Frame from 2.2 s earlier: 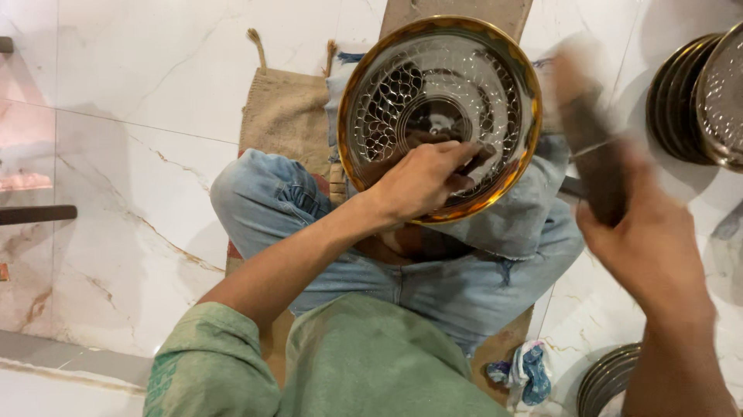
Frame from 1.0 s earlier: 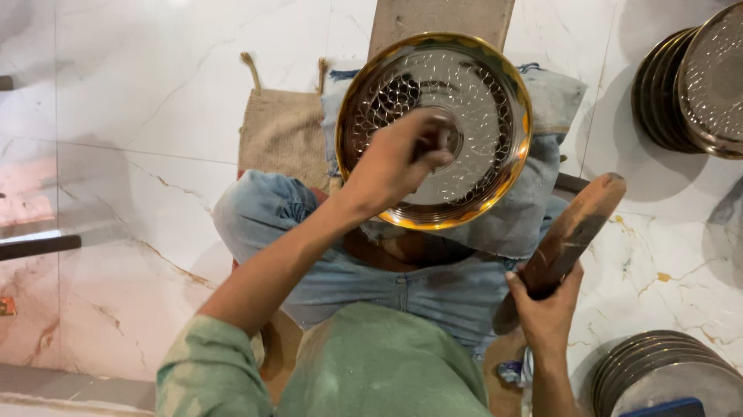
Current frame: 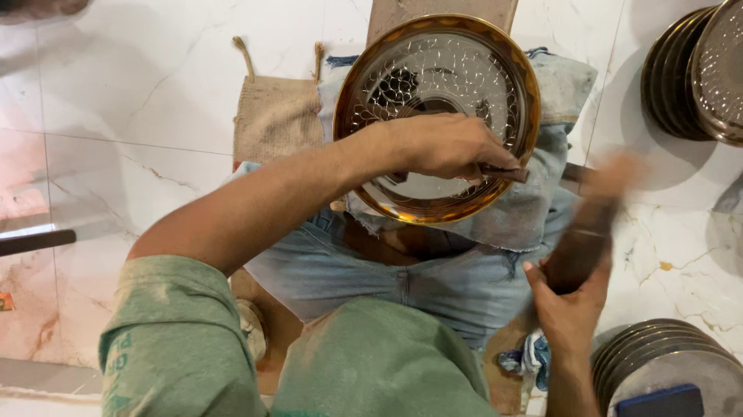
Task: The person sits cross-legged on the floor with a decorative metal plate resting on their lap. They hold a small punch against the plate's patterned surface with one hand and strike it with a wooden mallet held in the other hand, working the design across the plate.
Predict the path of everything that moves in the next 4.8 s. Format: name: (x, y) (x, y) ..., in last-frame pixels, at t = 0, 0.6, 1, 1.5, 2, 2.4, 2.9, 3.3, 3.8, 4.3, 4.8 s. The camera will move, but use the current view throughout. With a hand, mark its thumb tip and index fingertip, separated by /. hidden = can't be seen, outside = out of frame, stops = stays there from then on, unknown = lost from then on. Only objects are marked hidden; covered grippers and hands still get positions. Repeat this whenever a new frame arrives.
wooden mallet: (580, 243) (620, 128) (534, 127) (673, 143) (601, 239) (543, 247) (613, 119) (483, 135) (662, 164) (577, 211) (582, 254)
small metal punch: (502, 173) (466, 132) (433, 128) (481, 135) (497, 176) (495, 182) (448, 139) (408, 153) (464, 140) (489, 163) (486, 187)
left hand: (478, 179)/(525, 170) (465, 155)/(481, 118) (445, 145)/(436, 121) (470, 157)/(490, 119) (479, 186)/(520, 171) (475, 191)/(517, 180) (451, 160)/(457, 128) (432, 160)/(416, 141) (461, 163)/(469, 123) (469, 185)/(500, 156) (466, 197)/(504, 184)
right hand: (527, 264)/(595, 230) (598, 216)/(634, 126) (616, 214)/(575, 123) (587, 204)/(673, 158) (537, 261)/(585, 241) (520, 271)/(582, 242) (590, 200)/(615, 110) (581, 211)/(523, 126) (574, 191)/(652, 135) (553, 248)/(610, 207) (514, 270)/(569, 246)

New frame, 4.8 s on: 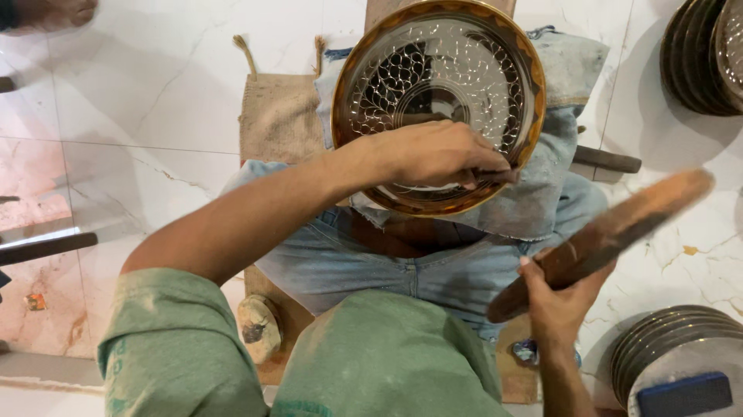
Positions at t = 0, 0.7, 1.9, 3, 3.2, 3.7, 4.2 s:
wooden mallet: (598, 241) (513, 132) (573, 234) (519, 137) (509, 151) (675, 172) (623, 228)
small metal punch: (493, 175) (420, 146) (496, 178) (423, 148) (417, 157) (473, 150) (494, 183)
left hand: (474, 186)/(513, 171) (432, 157)/(422, 141) (470, 187)/(513, 170) (432, 166)/(425, 141) (430, 160)/(420, 139) (463, 174)/(480, 128) (470, 196)/(510, 174)
right hand: (527, 260)/(584, 233) (588, 183)/(533, 100) (545, 258)/(606, 226) (570, 173)/(534, 92) (579, 202)/(544, 122) (598, 195)/(699, 148) (550, 253)/(594, 218)

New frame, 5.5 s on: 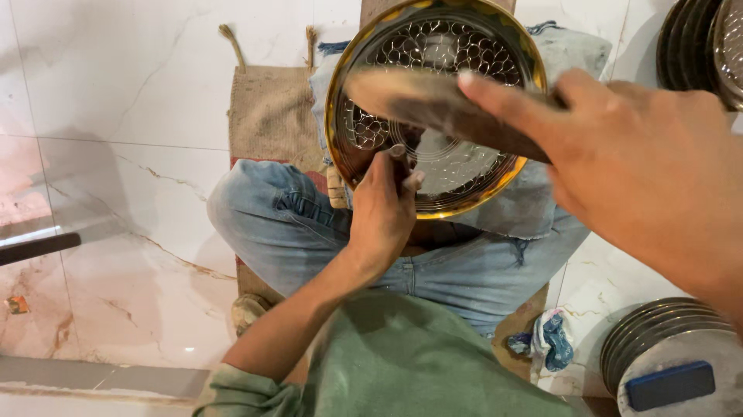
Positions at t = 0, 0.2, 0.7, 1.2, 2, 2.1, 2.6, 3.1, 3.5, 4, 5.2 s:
wooden mallet: (488, 118) (466, 159) (576, 169) (587, 220) (528, 179) (540, 193) (585, 198) (535, 130) (607, 168) (601, 218) (500, 111)
small metal punch: (399, 163) (383, 184) (467, 163) (477, 182) (359, 122) (353, 117) (417, 142) (419, 151) (471, 153) (438, 133) (413, 150)
left hand: (418, 175)/(402, 163) (409, 182)/(390, 171) (461, 185)/(473, 141) (464, 196)/(496, 166) (385, 128)/(369, 106) (378, 125)/(361, 102) (437, 161)/(419, 123) (438, 161)/(427, 126) (463, 177)/(484, 140) (452, 160)/(452, 110) (427, 167)/(415, 151)
right hand: (560, 165)/(478, 87) (541, 182)/(440, 127) (524, 208)/(603, 146) (541, 248)/(602, 200) (483, 200)/(548, 161) (498, 215)/(564, 178) (533, 226)/(574, 201) (565, 165)/(554, 84) (573, 214)/(610, 156) (549, 245)/(623, 207) (568, 174)/(510, 92)

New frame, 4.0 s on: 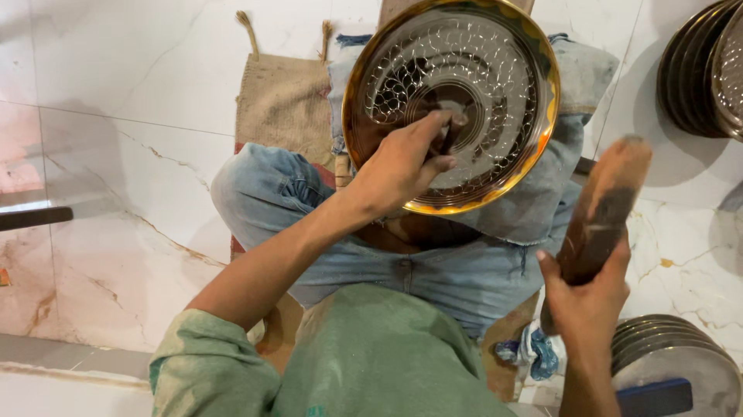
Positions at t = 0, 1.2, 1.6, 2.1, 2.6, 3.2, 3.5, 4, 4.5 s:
wooden mallet: (596, 229) (509, 114) (626, 137) (565, 253) (562, 182) (501, 103) (584, 88) (598, 165) (549, 147)
small metal punch: (445, 133) (418, 149) (465, 159) (493, 153) (468, 156) (409, 156) (425, 152) (449, 148) (418, 145)
left hand: (457, 161)/(460, 112) (431, 166)/(421, 150) (454, 182)/(467, 155) (475, 185)/(499, 159) (447, 175)/(478, 140) (425, 170)/(410, 150) (433, 173)/(429, 141) (441, 178)/(449, 135) (431, 165)/(427, 131)
right hand: (543, 252)/(617, 219) (569, 180)/(520, 96) (560, 195)/(631, 129) (515, 272)/(575, 243) (559, 210)/(614, 161) (549, 155)/(502, 70) (556, 157)/(578, 76) (565, 219)/(639, 150) (544, 196)/(574, 127)

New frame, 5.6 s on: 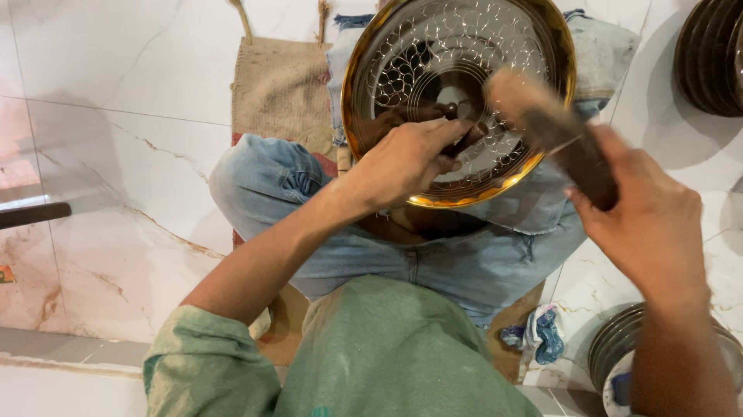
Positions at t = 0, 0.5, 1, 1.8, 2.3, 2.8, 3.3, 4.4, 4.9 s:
wooden mallet: (569, 148) (512, 126) (508, 116) (553, 92) (592, 211) (556, 234) (566, 114) (540, 138) (532, 117)
small metal punch: (464, 140) (413, 149) (398, 153) (435, 139) (477, 165) (453, 136) (434, 141) (434, 148) (428, 145)
left hand: (450, 163)/(471, 122) (429, 161)/(416, 137) (424, 159)/(403, 137) (442, 159)/(445, 123) (459, 185)/(488, 160) (456, 167)/(465, 122) (437, 161)/(445, 126) (445, 164)/(441, 129) (442, 164)/(428, 143)
right hand: (575, 190)/(621, 131) (582, 163)/(521, 83) (558, 164)/(525, 68) (574, 162)/(575, 77) (535, 230)/(593, 190) (517, 259)/(575, 222) (558, 176)/(573, 102) (591, 174)/(570, 91) (595, 178)/(551, 88)

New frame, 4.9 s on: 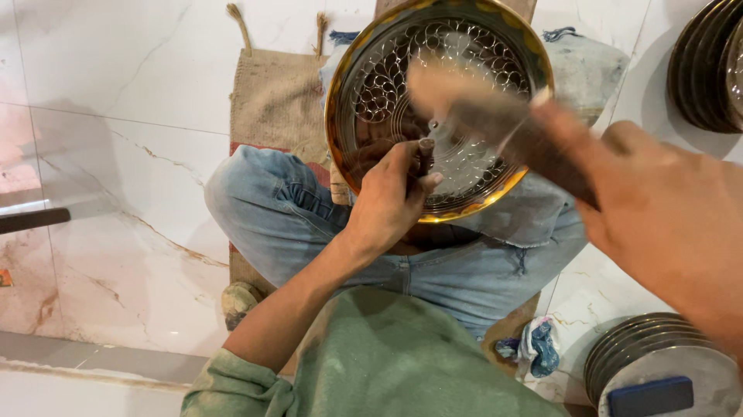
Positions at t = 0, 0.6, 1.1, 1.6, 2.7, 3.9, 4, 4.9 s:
wooden mallet: (522, 133) (532, 172) (640, 209) (481, 125) (490, 135) (546, 130) (565, 127) (540, 140)
small metal punch: (421, 158) (346, 126) (362, 158) (363, 157) (388, 167) (387, 157) (392, 150) (433, 154)
left hand: (435, 177)/(422, 156) (371, 123)/(347, 110) (387, 166)/(364, 145) (385, 162)/(368, 147) (408, 168)/(394, 153) (415, 159)/(401, 143) (423, 164)/(408, 143) (440, 171)/(440, 136)
right hand: (584, 194)/(540, 106) (492, 200)/(565, 158) (564, 194)/(673, 154) (528, 144)/(450, 76) (529, 156)/(464, 73) (502, 180)/(572, 130) (519, 182)/(597, 134) (579, 181)/(567, 88)

